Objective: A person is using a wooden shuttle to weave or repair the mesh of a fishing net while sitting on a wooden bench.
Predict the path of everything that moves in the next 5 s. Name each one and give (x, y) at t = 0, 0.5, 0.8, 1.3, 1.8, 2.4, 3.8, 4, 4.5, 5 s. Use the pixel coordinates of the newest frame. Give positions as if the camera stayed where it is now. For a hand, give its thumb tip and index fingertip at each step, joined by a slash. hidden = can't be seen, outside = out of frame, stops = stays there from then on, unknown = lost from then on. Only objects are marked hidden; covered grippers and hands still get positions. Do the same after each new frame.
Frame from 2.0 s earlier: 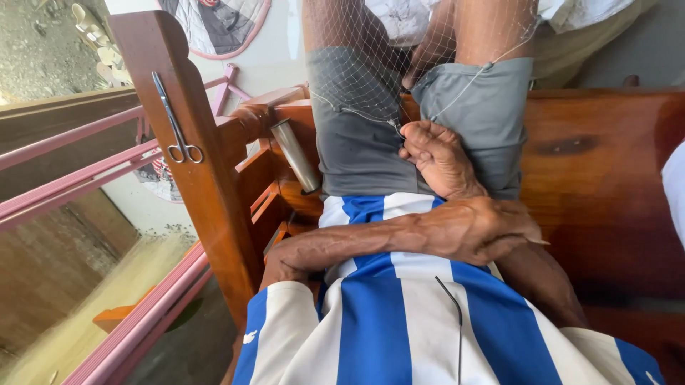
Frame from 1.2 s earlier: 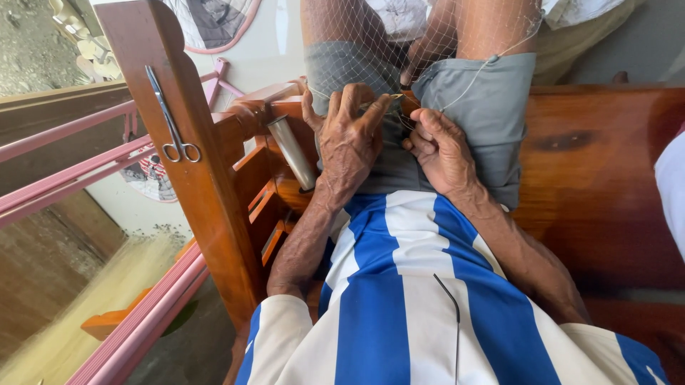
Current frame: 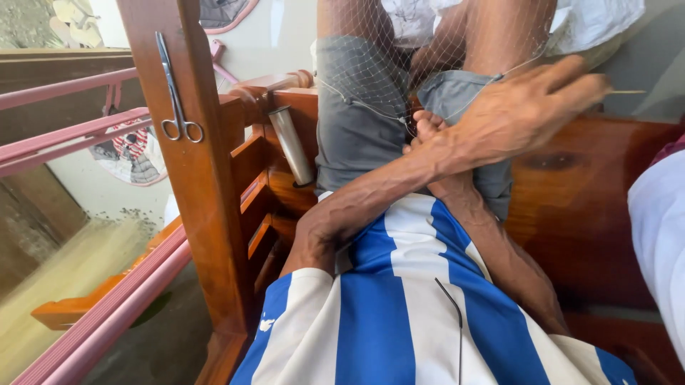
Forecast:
wooden netting shuttle: (621, 92) (643, 136) (655, 159) (674, 194) (675, 208) (406, 166) (414, 182) (424, 184) (424, 177) (421, 176)
left hand: (563, 99)/(593, 87) (621, 109)/(664, 107) (639, 147)/outside (604, 204)/(671, 182) (624, 195)/(670, 200) (397, 178)/(402, 161) (406, 181)/(415, 170) (417, 181)/(426, 170) (411, 176)/(427, 163) (410, 175)/(423, 162)
right hand: (443, 118)/(453, 108) (410, 116)/(408, 126) (403, 123)/(397, 142) (406, 124)/(401, 140) (404, 121)/(398, 136) (427, 114)/(412, 107) (422, 123)/(411, 123) (423, 123)/(408, 126) (413, 123)/(409, 128) (419, 118)/(410, 118)

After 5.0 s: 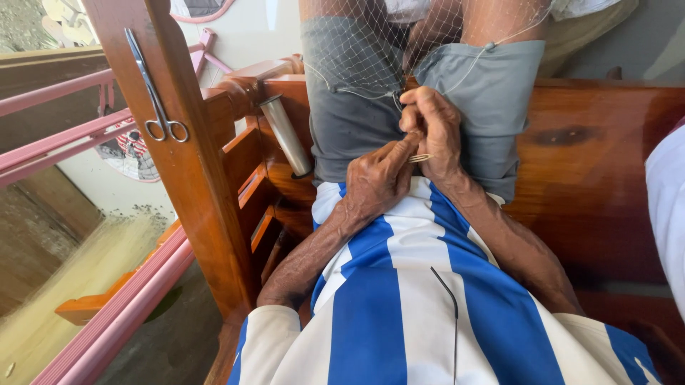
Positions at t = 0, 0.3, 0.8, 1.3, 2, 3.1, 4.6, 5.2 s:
wooden netting shuttle: (417, 158) (419, 164) (417, 168) (417, 174) (423, 179) (416, 95) (370, 100) (361, 103)
fishing net with weighted line: (381, 49) (384, 46) (383, 50) (382, 54) (384, 48) (392, 37) (384, 43) (383, 43)
left hand: (406, 158)/(419, 143) (404, 162)/(416, 152) (405, 168)/(411, 163) (404, 173)/(411, 172) (412, 175)/(419, 167) (394, 99)/(407, 93) (404, 100)/(409, 91) (409, 97)/(411, 94)
right hand: (413, 96)/(404, 97) (411, 103)/(412, 91) (397, 100)/(398, 97) (392, 111)/(395, 110) (401, 121)/(410, 104) (434, 96)/(420, 104) (430, 99)/(417, 105) (433, 79)/(405, 90)

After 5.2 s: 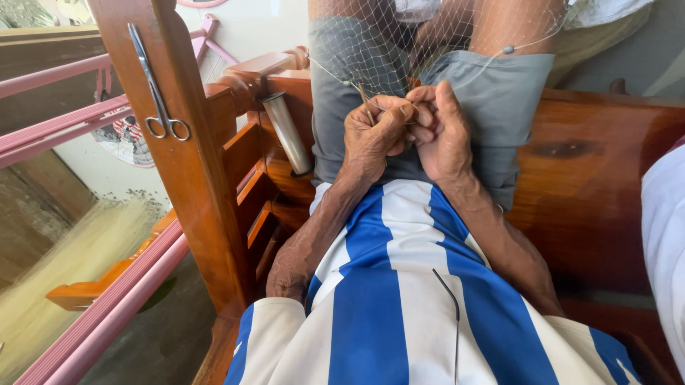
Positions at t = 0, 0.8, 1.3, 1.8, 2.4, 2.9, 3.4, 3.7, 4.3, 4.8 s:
wooden netting shuttle: (367, 107) (363, 104) (361, 98) (367, 128) (387, 78) (383, 117) (380, 154) (443, 220) (432, 186) (372, 123)
fishing net with weighted line: (393, 46) (394, 49) (397, 49) (400, 56) (411, 56) (413, 65) (401, 64) (393, 67) (397, 70) (389, 72)
left hand: (416, 104)/(418, 100) (409, 114)/(409, 111) (406, 106)/(407, 107) (390, 118)/(375, 91) (401, 96)/(417, 78) (427, 43)/(452, 21) (356, 182)/(360, 180) (419, 223)/(416, 221) (420, 191)/(427, 183) (398, 122)/(406, 118)
right hand: (442, 86)/(412, 94) (424, 81)/(409, 96) (424, 95)/(412, 93) (410, 119)/(402, 105) (408, 128)/(401, 118) (405, 120)/(404, 116) (400, 120)/(399, 116) (394, 125)/(394, 123) (432, 126)/(422, 117) (434, 132)/(422, 127)

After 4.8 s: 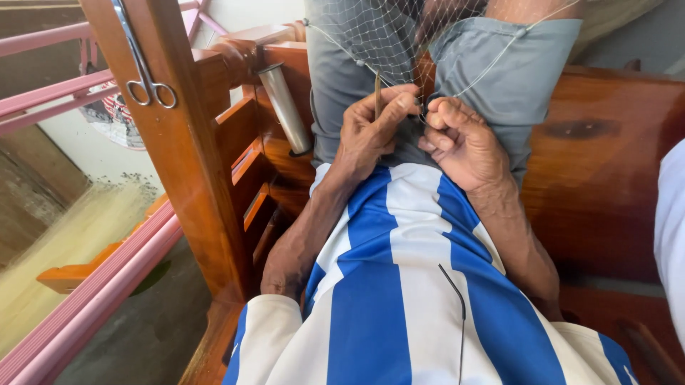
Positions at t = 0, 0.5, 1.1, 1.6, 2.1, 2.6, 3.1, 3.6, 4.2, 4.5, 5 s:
wooden netting shuttle: (378, 96) (340, 117) (343, 126) (336, 127) (341, 125) (357, 107) (360, 111) (362, 113) (395, 132) (414, 132) (411, 121)
fishing net with weighted line: (398, 38) (377, 56) (381, 62) (377, 67) (379, 64) (381, 62) (380, 62) (378, 60) (391, 51) stops
left hand: (407, 94)/(415, 91) (379, 117)/(384, 113) (380, 124)/(377, 115) (376, 126)/(374, 117) (372, 129)/(373, 123) (380, 113)/(390, 117) (385, 119)/(389, 129) (384, 118)/(386, 127) (393, 141)/(410, 163) (415, 134)/(425, 162) (415, 121)/(427, 157)
right hand: (444, 107)/(432, 102) (421, 93)/(416, 82) (381, 133)/(385, 123) (391, 116)/(389, 118) (392, 109)/(390, 111) (397, 128)/(395, 130) (403, 119)/(403, 123) (406, 116)/(404, 122) (423, 105)/(419, 113) (430, 108)/(422, 115) (432, 109)/(424, 116)

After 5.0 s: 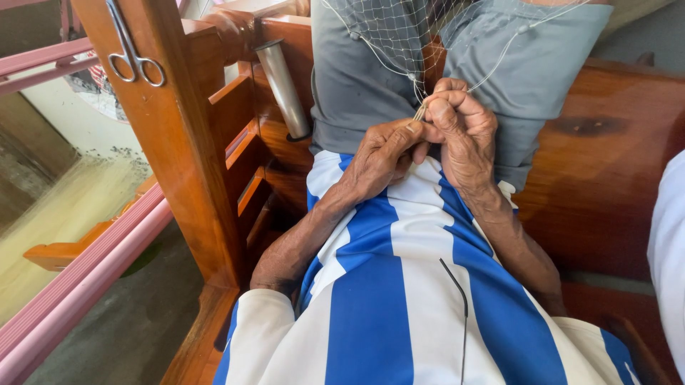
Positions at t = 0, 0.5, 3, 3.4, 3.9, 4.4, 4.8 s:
wooden netting shuttle: (420, 112) (417, 106) hidden (662, 263) (438, 108) (444, 99) (451, 99)
fishing net with weighted line: (407, 30) (406, 31) outside (413, 7) stops
left hand: (424, 113)/(434, 152) (415, 118)/(416, 134) unknown
right hand: (440, 99)/(432, 106) (428, 105)/(422, 106) (478, 105)/(475, 108) (474, 101)/(455, 113) (490, 98)/(473, 111) stops

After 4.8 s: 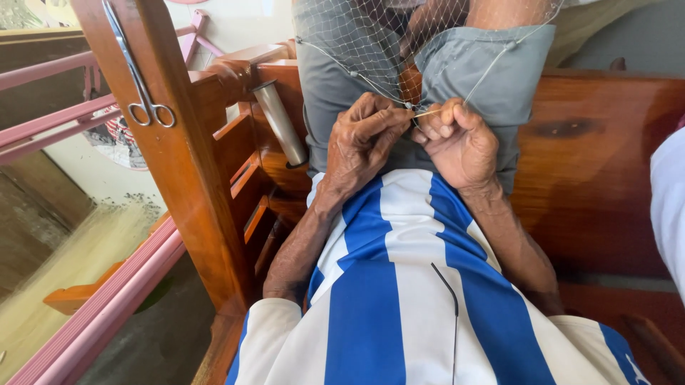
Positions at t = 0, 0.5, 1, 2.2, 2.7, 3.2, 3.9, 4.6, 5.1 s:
wooden netting shuttle: (424, 113) (430, 120) (446, 99) hidden hidden hidden (448, 156) (452, 154) (438, 166)
fishing net with weighted line: (385, 45) (387, 44) (363, 30) (417, 48) (424, 56) (350, 45) (391, 58) stops
left hand: (407, 118)/(414, 119) (416, 122)/(418, 122) (436, 63)/(435, 65) unknown
right hand: (458, 108)/(447, 122) (451, 109)/(442, 124) (442, 107)/(439, 124) (433, 116)/(428, 108) (433, 124)/(424, 104) (426, 128)/(429, 130) (430, 130)/(427, 124) (426, 127)/(424, 122) (431, 135)/(427, 120)

